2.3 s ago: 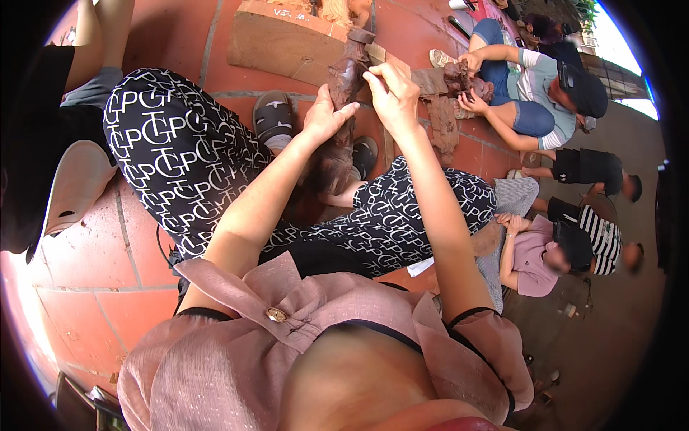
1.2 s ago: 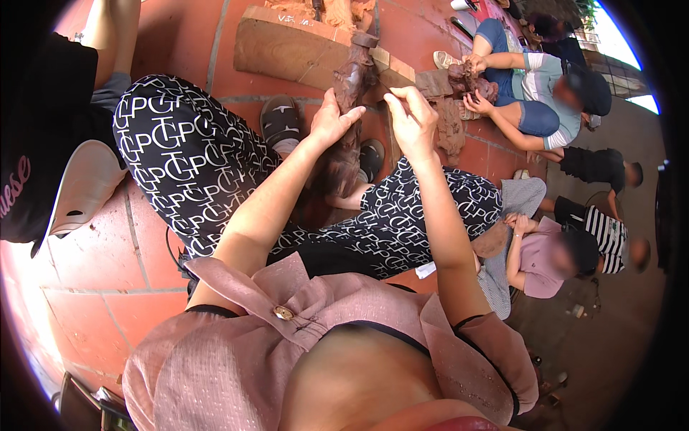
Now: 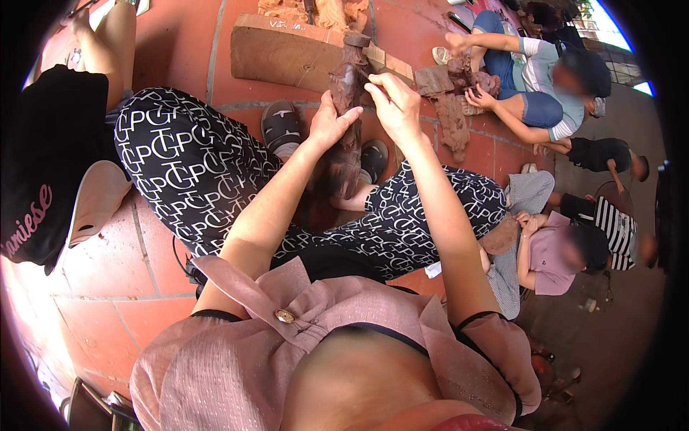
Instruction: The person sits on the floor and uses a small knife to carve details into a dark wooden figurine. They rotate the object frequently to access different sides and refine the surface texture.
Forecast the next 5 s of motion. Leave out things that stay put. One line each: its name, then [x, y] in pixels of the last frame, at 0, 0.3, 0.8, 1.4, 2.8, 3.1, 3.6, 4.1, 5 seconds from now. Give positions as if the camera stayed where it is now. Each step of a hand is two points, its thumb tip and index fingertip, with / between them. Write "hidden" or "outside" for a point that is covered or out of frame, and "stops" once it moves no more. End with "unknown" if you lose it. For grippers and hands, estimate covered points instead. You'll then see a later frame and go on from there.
right hand: [370, 86]/[375, 82] [370, 81]/[374, 77] [356, 85]/[359, 82] [350, 93]/[349, 80] [362, 82]/[367, 79] [366, 83]/[372, 81] [371, 79]/[377, 77] [369, 82]/[374, 80] [361, 81]/[365, 79]

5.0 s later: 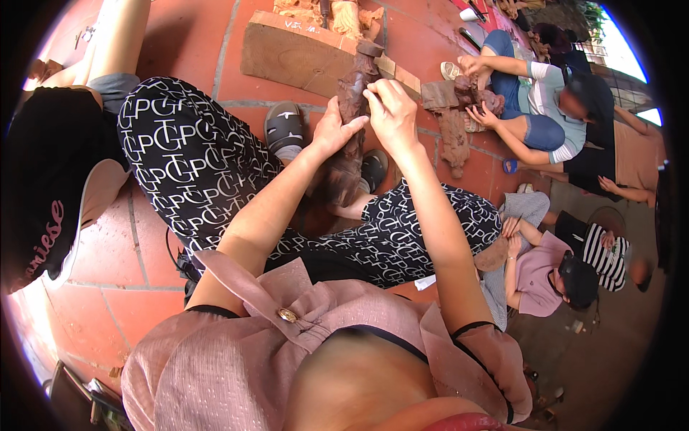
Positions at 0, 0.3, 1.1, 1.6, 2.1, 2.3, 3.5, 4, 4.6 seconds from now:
flat metal carving knife: [379, 99] [386, 113] [396, 90] [393, 97] [391, 98] [399, 100] [393, 97] [390, 98] [408, 97]
left hand: [366, 121]/[337, 97] [365, 121]/[336, 99] [366, 100]/[348, 89] [365, 101]/[346, 88] [367, 102]/[349, 89] [367, 102]/[347, 88] [366, 103]/[346, 87] [365, 101]/[346, 86] [361, 110]/[344, 91]
right hand: [370, 90]/[374, 88] [376, 108]/[378, 105] [379, 76]/[380, 65] [376, 75]/[378, 76] [376, 80]/[379, 78] [380, 82]/[382, 80] [379, 79]/[382, 78] [375, 81]/[377, 76] [393, 80]/[393, 81]

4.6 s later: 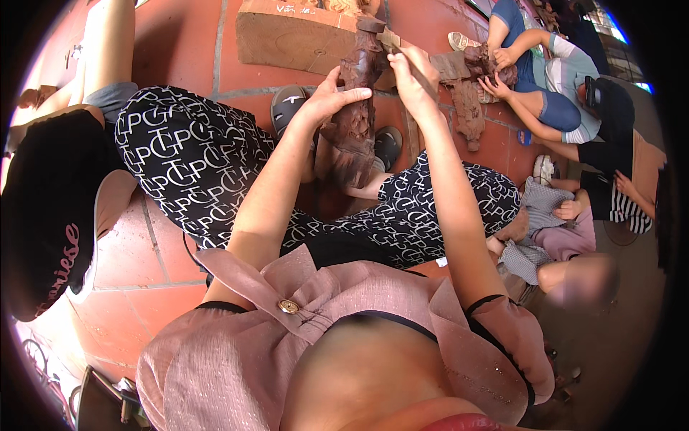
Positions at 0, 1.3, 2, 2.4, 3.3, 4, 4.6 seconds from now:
flat metal carving knife: [417, 73] [401, 99] [405, 92] [404, 95] [412, 102] [406, 104] [415, 99]
left hand: [368, 90]/[350, 70] [361, 114]/[347, 92] [361, 111]/[348, 96] [360, 111]/[347, 95] [365, 94]/[344, 89] [326, 85]/[327, 83] [340, 105]/[340, 92]
right hand: [398, 56]/[399, 57] [377, 89]/[370, 93] [381, 87]/[373, 91] [379, 87]/[374, 94] [391, 89]/[392, 92] [378, 99]/[376, 98] [390, 89]/[387, 94]

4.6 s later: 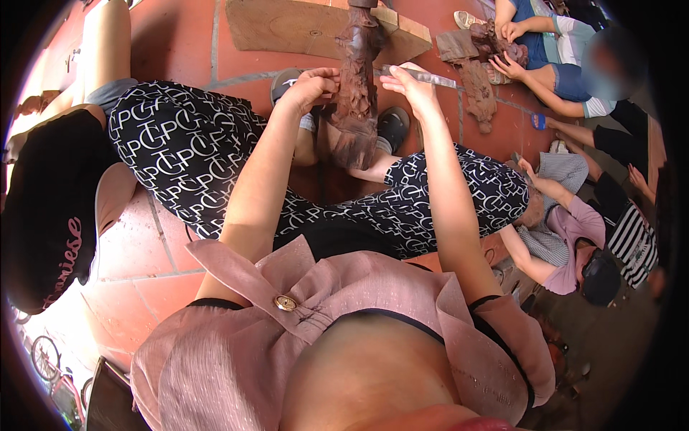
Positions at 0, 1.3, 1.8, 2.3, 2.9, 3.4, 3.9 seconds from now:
flat metal carving knife: [417, 75] [399, 96] [397, 94] [396, 94] [418, 103] [398, 90] [403, 95]
left hand: [339, 85]/[339, 73] [354, 99]/[353, 80] [354, 98]/[353, 79] [354, 98]/[354, 79] [364, 93]/[357, 78] [337, 80]/[334, 66] [317, 81]/[316, 78]
right hand: [390, 66]/[387, 72] [375, 86]/[369, 90] [371, 85]/[367, 91] [370, 83]/[366, 88] [390, 91]/[386, 97] [370, 82]/[368, 87] [374, 86]/[370, 92]

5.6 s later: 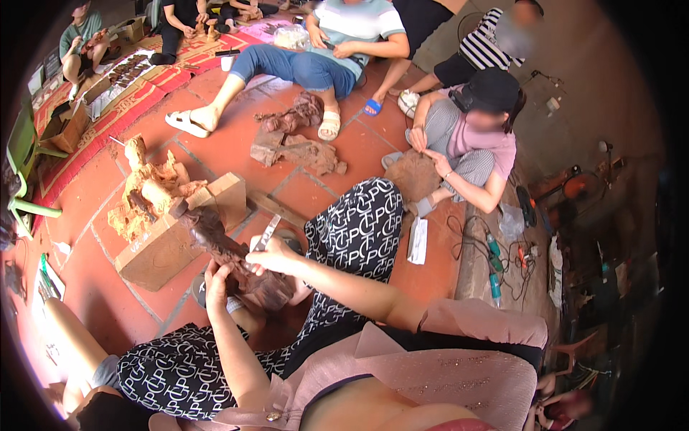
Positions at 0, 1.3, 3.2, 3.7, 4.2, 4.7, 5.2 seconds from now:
dark wooden figurine: [236, 256] [228, 263] [215, 262] [213, 264] [207, 269] [205, 271] [186, 278]
flat metal carving knife: [265, 237] [258, 195] [200, 215] [201, 226] [207, 189] [205, 198] [213, 198]
left hand: [229, 264]/[228, 254] [225, 261]/[201, 259] [239, 263]/[222, 248] [239, 263]/[222, 249] [230, 253]/[209, 244] [208, 250]/[200, 247] [225, 238]/[198, 227]
right hand: [246, 255]/[251, 257] [245, 193]/[247, 207] [204, 236]/[203, 232] [207, 241]/[206, 237] [203, 206]/[205, 201] [199, 215]/[196, 208] [203, 211]/[201, 206]

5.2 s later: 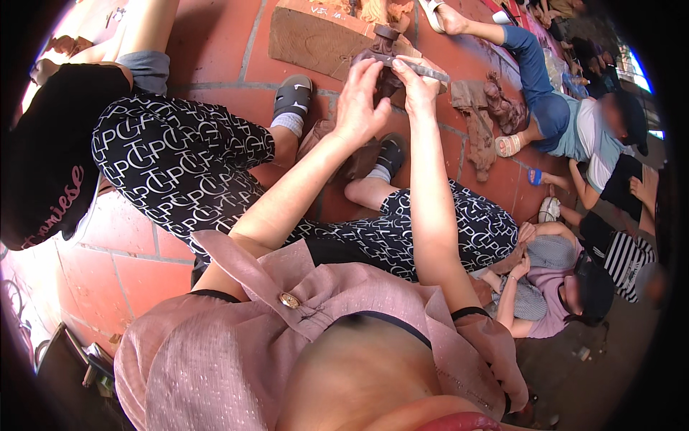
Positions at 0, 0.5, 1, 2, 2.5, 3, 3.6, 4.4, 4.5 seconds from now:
flat metal carving knife: [412, 67] [411, 82] [412, 79] [391, 88] [396, 89] [392, 89] [405, 115] [401, 99] [400, 97]
left hand: [382, 101]/[374, 66] [381, 112]/[385, 67] [382, 113]/[386, 67] [368, 84]/[363, 74] [414, 122]/[394, 80] [408, 122]/[393, 82] [369, 62]/[349, 46] [351, 63]/[348, 74] [366, 82]/[367, 111]
right hand: [391, 62]/[395, 57] [389, 70]/[395, 66] [391, 68]/[395, 64] [377, 79]/[381, 75] [385, 83]/[386, 86] [386, 84]/[386, 87] [411, 108]/[401, 97] [397, 83]/[400, 76] [391, 89]/[394, 81]

